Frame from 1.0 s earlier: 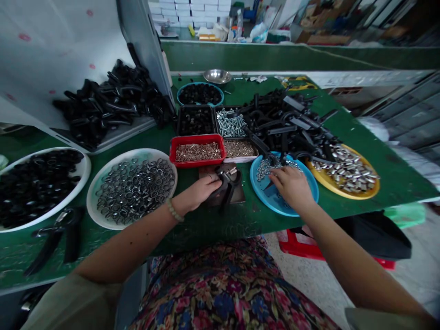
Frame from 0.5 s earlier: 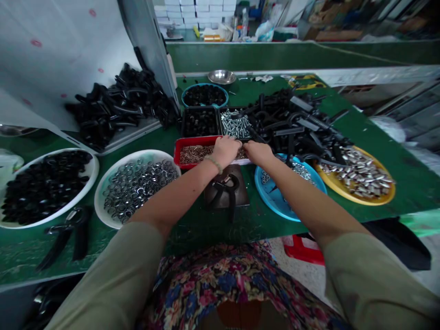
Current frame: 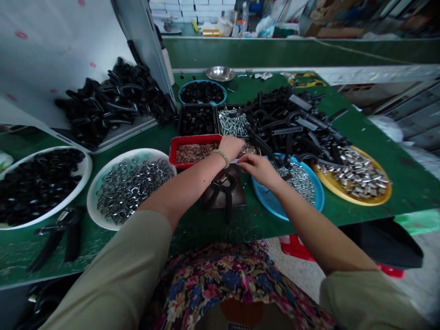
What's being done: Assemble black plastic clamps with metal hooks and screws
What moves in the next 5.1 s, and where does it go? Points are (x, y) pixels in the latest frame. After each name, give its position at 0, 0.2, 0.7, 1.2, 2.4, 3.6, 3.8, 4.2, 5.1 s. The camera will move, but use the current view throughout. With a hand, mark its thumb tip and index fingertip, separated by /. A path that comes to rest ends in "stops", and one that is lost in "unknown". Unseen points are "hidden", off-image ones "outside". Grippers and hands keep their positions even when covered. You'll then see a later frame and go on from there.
hammer with wooden handle: (292, 198) (292, 198) (292, 198) (292, 198) (292, 198) (240, 176) (235, 188) (272, 182) (271, 183)
left hand: (239, 144)/(239, 147) (239, 141)/(241, 144) (219, 171)/(220, 174) (218, 187)/(218, 187) (218, 198)/(221, 188) (215, 194)/(218, 182) (224, 152)/(224, 152) (238, 145)/(237, 147) (241, 145)/(242, 145)
right hand: (239, 162)/(237, 163) (230, 173)/(229, 175) (226, 173)/(225, 174) (225, 174)/(225, 175) (231, 178)/(227, 176) (244, 189)/(239, 174) (241, 200)/(237, 184) (266, 191)/(267, 177) (267, 191)/(268, 179)

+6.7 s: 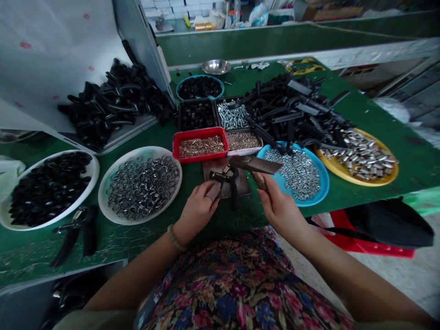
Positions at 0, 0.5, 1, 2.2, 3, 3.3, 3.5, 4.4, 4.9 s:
hammer with wooden handle: (261, 181) hidden hidden (298, 192) stops
assembled black plastic clamp: (226, 181) (226, 182) (226, 182) (241, 170) (70, 233) (83, 225) (79, 227) (74, 231) (74, 231)
silver screw: hidden hidden hidden hidden hidden hidden (231, 115) (242, 157) (230, 175)
small black plastic knob: hidden hidden hidden hidden hidden hidden hidden (207, 125) (220, 174)
left hand: (218, 197)/(221, 182) (164, 184)/(169, 176) (90, 178)/(90, 176) (211, 196)/(216, 190) (50, 245)/(48, 239) (68, 237)/(65, 232) (73, 200)/(55, 193) (214, 128)/(213, 122) (231, 175)/(228, 163)

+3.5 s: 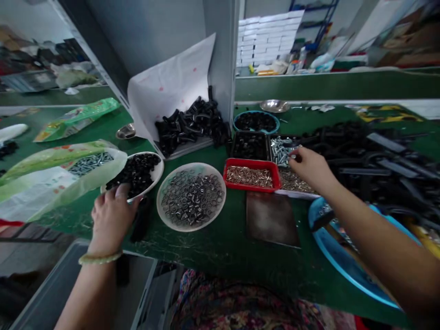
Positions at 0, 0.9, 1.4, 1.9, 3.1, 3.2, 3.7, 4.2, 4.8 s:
silver screw: (291, 154) (305, 205) (286, 219) (268, 221) hidden hidden (415, 281) (348, 247) (309, 229)
small black plastic knob: hidden (264, 158) (278, 215) (264, 231) (434, 289) outside (426, 297) (362, 264) (317, 240)
small silver nut: hidden hidden hidden hidden hidden hidden (398, 250) (346, 242) (318, 228)
left hand: (149, 191)/(140, 181) (271, 163)/(270, 157) (292, 221)/(288, 205) (272, 238)/(271, 231) (376, 249)/(387, 244) (388, 258)/(400, 256) (404, 260)/(407, 255) (348, 245)/(346, 243) (313, 208)/(321, 206)
right hand: (289, 160)/(287, 158) (308, 210)/(308, 207) (284, 221)/(282, 212) (270, 230)/(272, 223) (435, 299)/(435, 285) outside (435, 307)/(424, 289) (368, 268)/(353, 252) (318, 236)/(312, 229)

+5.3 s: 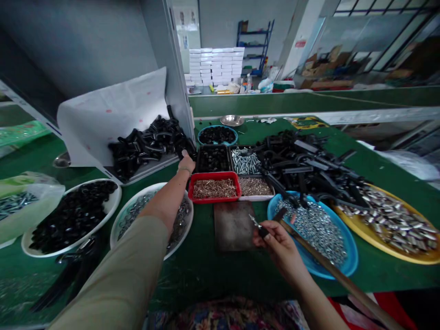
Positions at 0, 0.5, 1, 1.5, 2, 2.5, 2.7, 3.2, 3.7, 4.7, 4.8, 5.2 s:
hammer with wooden handle: (315, 254) (315, 254) (315, 254) (315, 254) (315, 254) (315, 254) (315, 254) (315, 254) (315, 254) (263, 223) (284, 228) (326, 255)
silver screw: (254, 222) (250, 223) (250, 247) (254, 254) hidden hidden hidden hidden hidden hidden hidden hidden
small black plastic knob: (263, 233) (256, 236) (253, 255) (260, 263) hidden hidden hidden hidden hidden hidden hidden hidden
curved black plastic clamp handle: (186, 149) (208, 204) (238, 236) (241, 246) (225, 223) (234, 229) (235, 226) (236, 227) (236, 226) (236, 227) (237, 230) (234, 218)
left hand: (197, 161)/(188, 155) (216, 195)/(209, 188) (251, 247)/(245, 230) (257, 261)/(248, 237) (231, 233)/(233, 206) (234, 237)/(240, 222) (235, 238)/(237, 215) (236, 237)/(235, 215) (236, 237)/(234, 212) (235, 236)/(240, 219) (237, 234)/(242, 221) (237, 205)/(237, 202)
right hand: (266, 234)/(263, 227) (260, 240)/(254, 231) (259, 269)/(250, 259) (262, 265)/(256, 246) (233, 203)/(233, 203) (224, 184)/(224, 185) (224, 184)/(224, 184) (239, 207)/(236, 209) (238, 219)/(239, 218) (268, 230)/(265, 223) (280, 233)/(280, 223) (390, 239)/(387, 237)

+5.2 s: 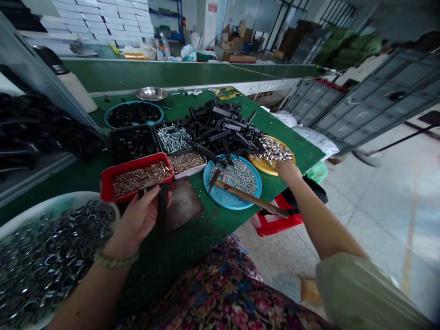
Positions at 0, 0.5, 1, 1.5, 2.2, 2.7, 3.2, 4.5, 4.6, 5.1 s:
curved black plastic clamp handle: (159, 200) (164, 192) (160, 198) (163, 202) (172, 203) (167, 208) (167, 211) (158, 216) (143, 215) (161, 216)
small silver metal jaw: hidden (250, 158) (177, 187) (175, 193) (160, 190) (166, 193) (157, 189) (158, 210) (157, 205) (175, 202)
black plastic clamp lever with hook: hidden hidden hidden hidden hidden (230, 155) (232, 139) (178, 212) (170, 198) (163, 198)
left hand: (158, 185)/(161, 183) (174, 193)/(160, 181) (168, 199)/(153, 183) (171, 201)/(157, 179) (169, 193)/(171, 192) (167, 198)/(165, 200) (158, 196)/(162, 197) (154, 216)/(155, 203) (145, 217)/(145, 201) (139, 175)/(145, 171)
right hand: (273, 166)/(272, 166) (248, 161)/(251, 156) (174, 194)/(177, 188) (164, 189)/(172, 190) (217, 162)/(216, 160) (232, 154)/(226, 151) (230, 141)/(228, 128) (158, 187)/(159, 202) (152, 177)/(157, 185) (155, 169)/(154, 168)

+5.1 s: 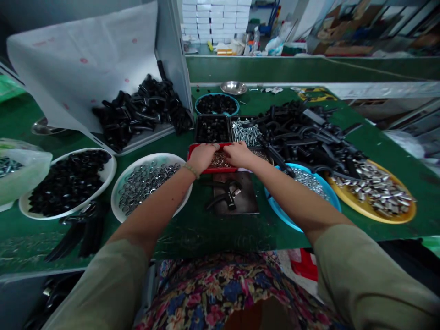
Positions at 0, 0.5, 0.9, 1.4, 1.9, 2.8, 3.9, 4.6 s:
hammer with wooden handle: (316, 214) (316, 214) (316, 214) (287, 196) (252, 185) (304, 204) stops
curved black plastic clamp handle: (221, 198) (221, 198) (227, 198) (230, 198) (231, 198) (232, 192) (228, 196) (232, 189)
black plastic clamp lever with hook: (224, 184) (224, 184) (230, 183) (232, 181) (228, 181) (241, 202) stops
left hand: (215, 158)/(219, 156) (220, 153)/(223, 150) (224, 189)/(228, 185) (229, 190)/(229, 190) (224, 201)/(229, 187) (229, 194)/(228, 195) (242, 162)/(245, 164) (235, 190)/(233, 190)
right hand: (227, 157)/(225, 156) (247, 186)/(245, 189) (241, 190)/(240, 190) (285, 201)/(286, 194) (255, 189)/(250, 182) (261, 166)/(261, 164) (245, 180)/(243, 182) (243, 182)/(242, 183)

